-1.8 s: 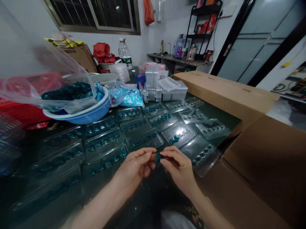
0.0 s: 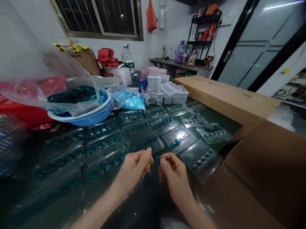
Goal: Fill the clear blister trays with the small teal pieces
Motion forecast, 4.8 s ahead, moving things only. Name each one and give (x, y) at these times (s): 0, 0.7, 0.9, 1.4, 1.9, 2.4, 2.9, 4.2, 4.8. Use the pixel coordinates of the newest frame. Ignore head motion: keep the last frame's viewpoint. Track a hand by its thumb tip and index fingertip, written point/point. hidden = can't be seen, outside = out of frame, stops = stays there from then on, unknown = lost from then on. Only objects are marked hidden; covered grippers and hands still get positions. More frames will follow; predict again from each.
small teal piece: (158, 159) (190, 137) (185, 136) (181, 135) (181, 138) (180, 139) (183, 139) (186, 139) (186, 139)
small teal piece: hidden hidden hidden hidden hidden hidden hidden (167, 161) (168, 170)
left hand: (152, 152)/(152, 166) (139, 148)/(138, 157) (139, 150)/(140, 154) (146, 153)/(146, 156) (149, 153)/(150, 155) (157, 154)/(157, 157) (154, 153)/(155, 151) (166, 161)/(165, 162) (167, 171)/(166, 176)
right hand: (163, 160)/(161, 161) (192, 140)/(190, 137) (187, 137)/(184, 135) (182, 135)/(180, 135) (182, 139)/(179, 140) (182, 141)/(181, 142) (182, 138)/(182, 140) (168, 169)/(166, 160) (169, 175)/(167, 173)

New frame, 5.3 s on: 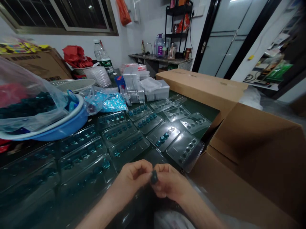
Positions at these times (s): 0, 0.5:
small teal piece: (154, 177) (153, 166)
left hand: (153, 173)/(152, 177) (152, 162)/(150, 167)
right hand: (159, 175)/(158, 178) (159, 169)/(158, 160)

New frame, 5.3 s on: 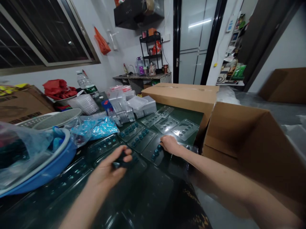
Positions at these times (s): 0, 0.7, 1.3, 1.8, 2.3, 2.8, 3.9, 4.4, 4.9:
small teal piece: hidden hidden hidden hidden hidden hidden (150, 150) (154, 153) (156, 157)
handful of teal pieces: (120, 160) (149, 155) (152, 150) (155, 146) hidden hidden (144, 153) (145, 163) (147, 164)
left hand: (131, 150)/(132, 149) (150, 157)/(153, 156) (150, 155)/(153, 156) (156, 146)/(158, 146) (158, 147)/(159, 147) (160, 146)/(159, 146) (148, 143)/(148, 142) (153, 152)/(153, 156) (153, 152)/(151, 156)
right hand: (161, 145)/(162, 142) (155, 151)/(156, 149) (156, 152)/(154, 152) (163, 142)/(161, 140) (161, 142)/(160, 141) (162, 143)/(159, 142) (154, 153)/(153, 155) (157, 152)/(157, 154) (156, 162)/(154, 156)

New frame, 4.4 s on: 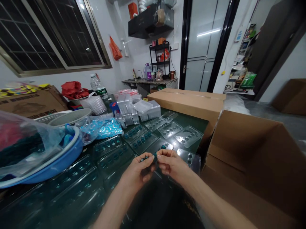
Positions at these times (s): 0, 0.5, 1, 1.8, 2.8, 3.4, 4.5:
small teal piece: (155, 157) (157, 161) (170, 140) (167, 144) stops
small teal piece: hidden hidden hidden hidden (158, 166) (158, 161) (192, 152)
handful of teal pieces: (146, 167) (148, 168) (149, 165) (143, 169) (155, 173) (154, 174) (174, 201)
left hand: (154, 156)/(154, 160) (155, 156)/(153, 160) (152, 153)/(154, 155) (145, 157)/(149, 160) (157, 159)/(161, 163) (157, 160)/(158, 163) (181, 182)/(182, 178)
right hand: (158, 156)/(158, 158) (157, 166)/(156, 160) (170, 141)/(169, 141) (165, 144)/(167, 145) (159, 169)/(161, 166) (160, 158)/(162, 161) (195, 152)/(192, 153)

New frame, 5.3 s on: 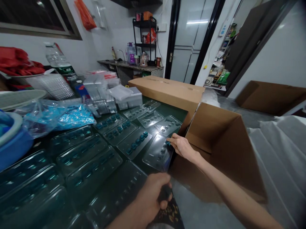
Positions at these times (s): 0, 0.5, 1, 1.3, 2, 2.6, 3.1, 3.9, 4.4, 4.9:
small teal piece: (168, 142) (168, 139) (153, 156) (149, 163) (139, 162) (131, 165) (129, 171) (134, 171) (138, 177) (137, 177)
handful of teal pieces: (164, 193) (156, 181) (147, 172) (144, 178) (140, 175) (131, 174) hidden hidden hidden (126, 192)
left hand: (172, 175)/(172, 180) (162, 163)/(164, 167) (150, 154)/(152, 161) (151, 161)/(153, 163) (140, 156)/(144, 163) (134, 155)/(136, 160) (135, 158)/(136, 161) (135, 167)/(134, 175) (138, 170)/(138, 178) (136, 168)/(136, 177)
right hand: (172, 142)/(168, 143) (172, 139)/(169, 139) (160, 157)/(154, 156) (154, 159)/(151, 154) (146, 161)/(145, 167) (137, 170)/(134, 162) (138, 176)/(130, 173) (136, 177)/(142, 173) (142, 179)/(144, 168) (144, 175)/(143, 170)

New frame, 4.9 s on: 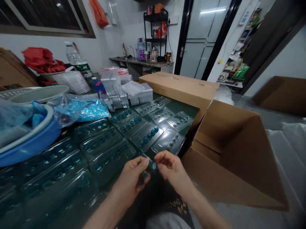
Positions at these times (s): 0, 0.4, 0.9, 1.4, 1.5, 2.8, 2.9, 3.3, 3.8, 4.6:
small teal piece: (153, 166) (155, 171) (166, 154) stops
small teal piece: hidden hidden hidden hidden hidden (157, 166) (159, 168) (159, 168) (169, 149) (167, 150)
handful of teal pieces: (142, 178) (149, 181) (142, 174) (148, 170) (148, 169) (143, 168) (144, 168) (148, 178) (150, 169) (148, 168)
left hand: (151, 158)/(151, 166) (155, 162)/(155, 168) (148, 160)/(149, 165) (146, 161)/(151, 156) (145, 160)/(151, 157) (156, 163)/(157, 167) (158, 163)/(157, 167) (158, 164)/(159, 169) (157, 157)/(160, 158) (144, 151)/(154, 154)
right hand: (158, 166)/(157, 161) (160, 177)/(156, 173) (169, 154)/(166, 154) (165, 155)/(166, 156) (164, 156)/(162, 150) (161, 164)/(156, 167) (162, 167)/(161, 169) (162, 172)/(162, 163) (173, 152)/(170, 149) (165, 150)/(163, 144)

